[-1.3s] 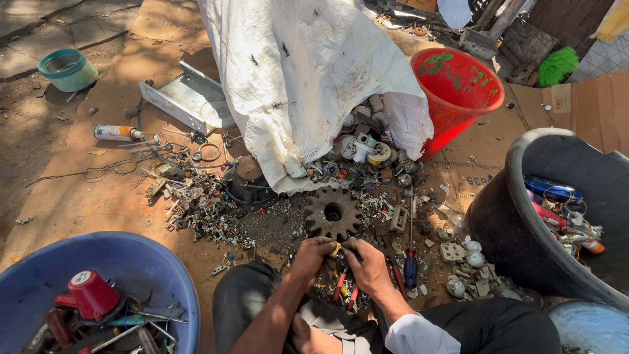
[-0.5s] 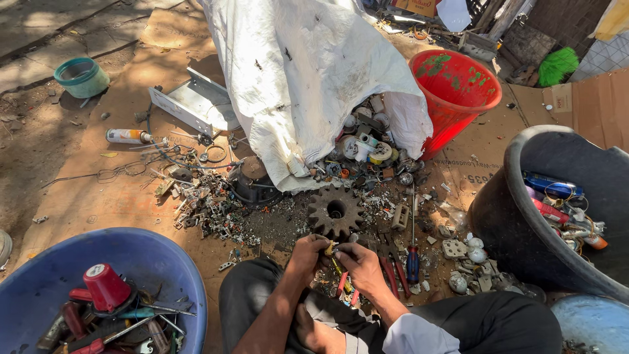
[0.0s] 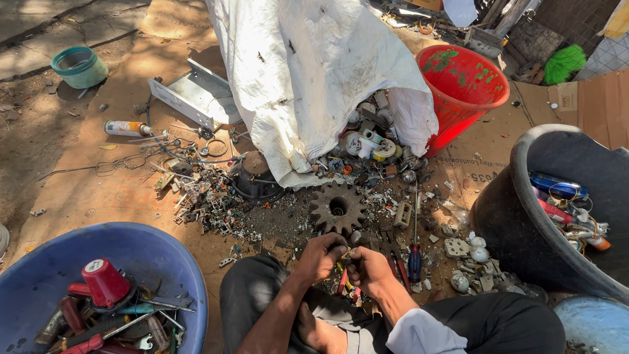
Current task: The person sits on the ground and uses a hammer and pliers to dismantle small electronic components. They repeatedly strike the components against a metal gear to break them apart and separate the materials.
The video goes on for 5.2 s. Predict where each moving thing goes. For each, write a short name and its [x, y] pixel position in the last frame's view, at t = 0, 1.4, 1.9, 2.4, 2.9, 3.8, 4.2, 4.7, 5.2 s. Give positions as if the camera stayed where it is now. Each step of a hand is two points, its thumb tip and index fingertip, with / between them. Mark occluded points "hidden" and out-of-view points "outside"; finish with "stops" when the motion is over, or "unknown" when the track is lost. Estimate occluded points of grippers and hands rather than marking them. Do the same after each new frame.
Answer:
small round metal component: hidden hidden [386, 182] [353, 233] [365, 261] [371, 260] [364, 259] [363, 274] [373, 258]
long blue tape strip: hidden hidden hidden hidden hidden hidden hidden [369, 265] [364, 250]
left hand: [343, 249]/[342, 245] [319, 223]/[310, 213] [324, 217]/[317, 209] [351, 239]/[348, 223] [355, 259]/[357, 258] [359, 261]/[355, 248] [354, 260]/[357, 261] [352, 251]/[357, 250] [315, 223]/[319, 226]
right hand: [354, 254]/[352, 259] [374, 212]/[376, 202] [379, 180]/[380, 175] [366, 233]/[358, 227] [375, 267]/[370, 256] [368, 271]/[367, 254] [368, 267]/[360, 255] [371, 282]/[357, 279] [381, 261]/[370, 250]

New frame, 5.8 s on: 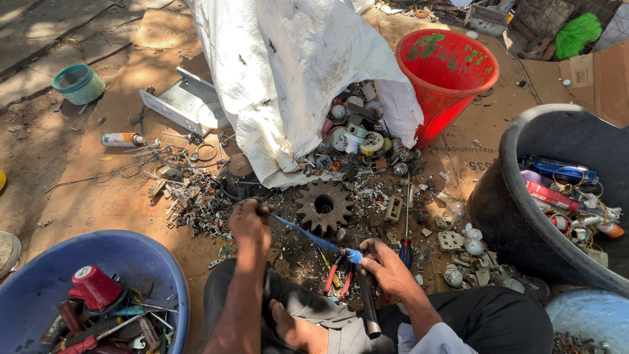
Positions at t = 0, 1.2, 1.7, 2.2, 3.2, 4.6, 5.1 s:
small round metal component: [354, 256] [371, 250] [398, 237] [371, 230] [340, 247] stops
long blue tape strip: [306, 233] [253, 230] [183, 249] [253, 250] stops
left hand: [253, 202]/[256, 203] [117, 204]/[122, 205] [88, 199]/[90, 199] [196, 150]/[179, 143] [328, 249]/[333, 241] [335, 241]/[335, 241] [336, 245]/[336, 239]
right hand: [361, 260]/[360, 250] [385, 247]/[387, 238] [403, 236]/[403, 233] [374, 240]/[377, 224] [352, 251]/[346, 241] [349, 242]/[341, 233] [353, 234]/[342, 244]

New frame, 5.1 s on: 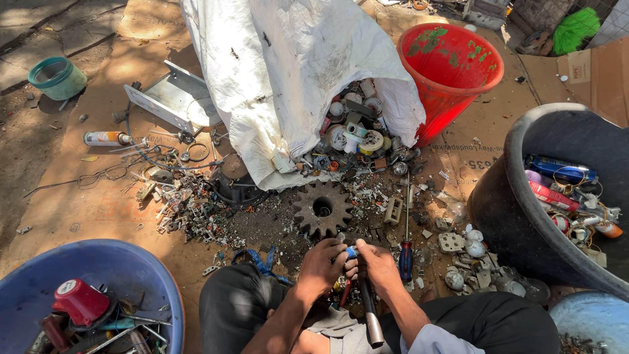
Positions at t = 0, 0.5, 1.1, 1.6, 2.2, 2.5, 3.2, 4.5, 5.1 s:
small round metal component: [351, 253] [347, 246] [345, 246] [341, 244] [342, 249] [343, 251] [358, 251] [320, 240] [333, 238]
thin blue tape strip: hidden hidden hidden hidden hidden hidden [350, 253] hidden [193, 180]
left hand: [344, 254]/[344, 246] [339, 248]/[341, 244] [343, 252]/[342, 238] [336, 244]/[341, 243] [346, 257]/[346, 245] [350, 261]/[342, 245] [344, 249]/[344, 237] [313, 227]/[321, 222] [298, 218]/[297, 194]
right hand: [362, 241]/[350, 251] [350, 252]/[350, 252] [352, 252]/[351, 238] [349, 256]/[349, 250] [352, 252]/[350, 246] [354, 252]/[352, 251] [357, 247]/[357, 249] [320, 251]/[324, 234] [342, 238]/[338, 236]

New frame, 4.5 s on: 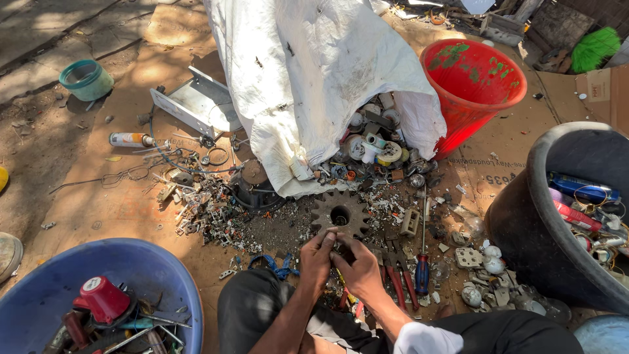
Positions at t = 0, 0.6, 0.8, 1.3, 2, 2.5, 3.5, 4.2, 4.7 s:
metal-handled hammer: [386, 306] [386, 306] [386, 306] [376, 287] [349, 234] [355, 239] [355, 241] [362, 252] [351, 241]
small round metal component: [334, 247] [347, 245] [352, 251] [329, 230] [325, 233] [327, 232] [329, 229] [329, 231] [328, 234]
left hand: [327, 234]/[335, 229] [316, 224]/[314, 200] [343, 253]/[345, 247] [323, 233]/[322, 232] [322, 234]/[326, 235] [322, 230]/[325, 229] [323, 231]/[323, 229] [322, 234]/[321, 231] [319, 241]/[321, 243]
right hand: [334, 258]/[339, 241] [356, 245]/[352, 243] [362, 250]/[360, 246] [379, 269]/[374, 278] [349, 243]/[357, 233] [354, 249]/[358, 236] [352, 250]/[357, 241] [359, 256]/[362, 251] [350, 253]/[360, 241]

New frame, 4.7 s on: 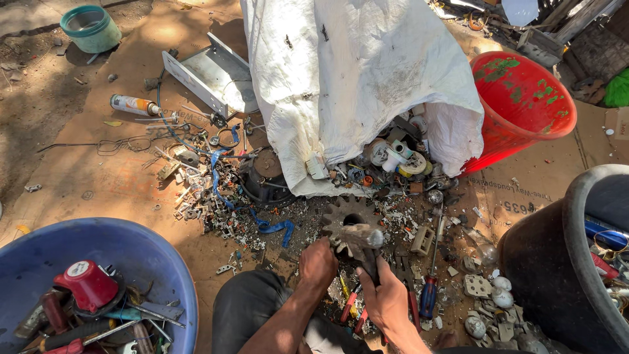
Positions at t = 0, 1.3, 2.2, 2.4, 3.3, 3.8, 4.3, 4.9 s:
metal-handled hammer: [370, 265] [377, 276] [370, 269] [359, 272] [403, 304] stops
small round metal component: [335, 243] [337, 241] [338, 244] [339, 246] [345, 260] [342, 252] [340, 259] [348, 258]
left hand: [325, 249]/[327, 252] [333, 252]/[331, 236] [314, 246]/[313, 239] [312, 246]/[310, 238] [337, 253]/[343, 253] [334, 249]/[338, 248] [336, 250]/[333, 254] [349, 259]/[354, 253]
right hand: [361, 272]/[372, 260] [368, 283]/[379, 267] [368, 273]/[378, 251] [354, 275]/[363, 258] [350, 275]/[361, 256] [353, 273]/[358, 260] [347, 269]/[349, 262] [355, 264]/[359, 254]

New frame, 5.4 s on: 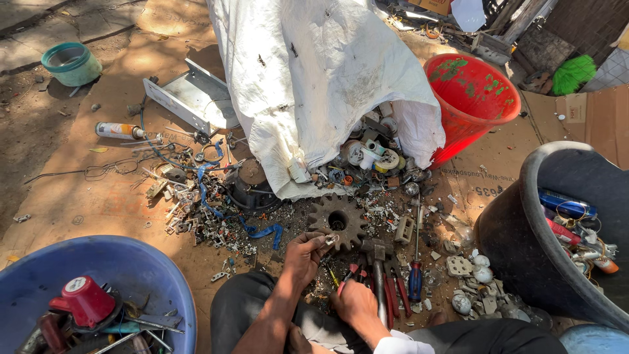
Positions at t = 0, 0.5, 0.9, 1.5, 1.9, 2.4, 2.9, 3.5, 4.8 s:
red-handled long-nose pliers: [352, 278] [351, 278] [365, 288] [342, 277] [341, 276] [342, 275] [342, 275] [339, 279] [343, 299]
small round metal component: [331, 239] [318, 233] [318, 234] [324, 234] [322, 232] [327, 233] [325, 235] [305, 233] [291, 243]
left hand: [320, 237]/[323, 234] [311, 230]/[313, 230] [314, 229]/[315, 228] [318, 233]/[318, 232] [319, 232]/[320, 232] [325, 235]/[326, 233] [318, 234]/[316, 229] [299, 229]/[306, 224] [293, 248]/[292, 241]
right hand: [333, 295]/[345, 295] [334, 286]/[339, 298] [370, 317]/[361, 300] [347, 313]/[344, 277] [351, 315]/[348, 287] [348, 311]/[347, 289] [353, 307]/[351, 292] [351, 314]/[347, 290] [424, 264]/[422, 257]

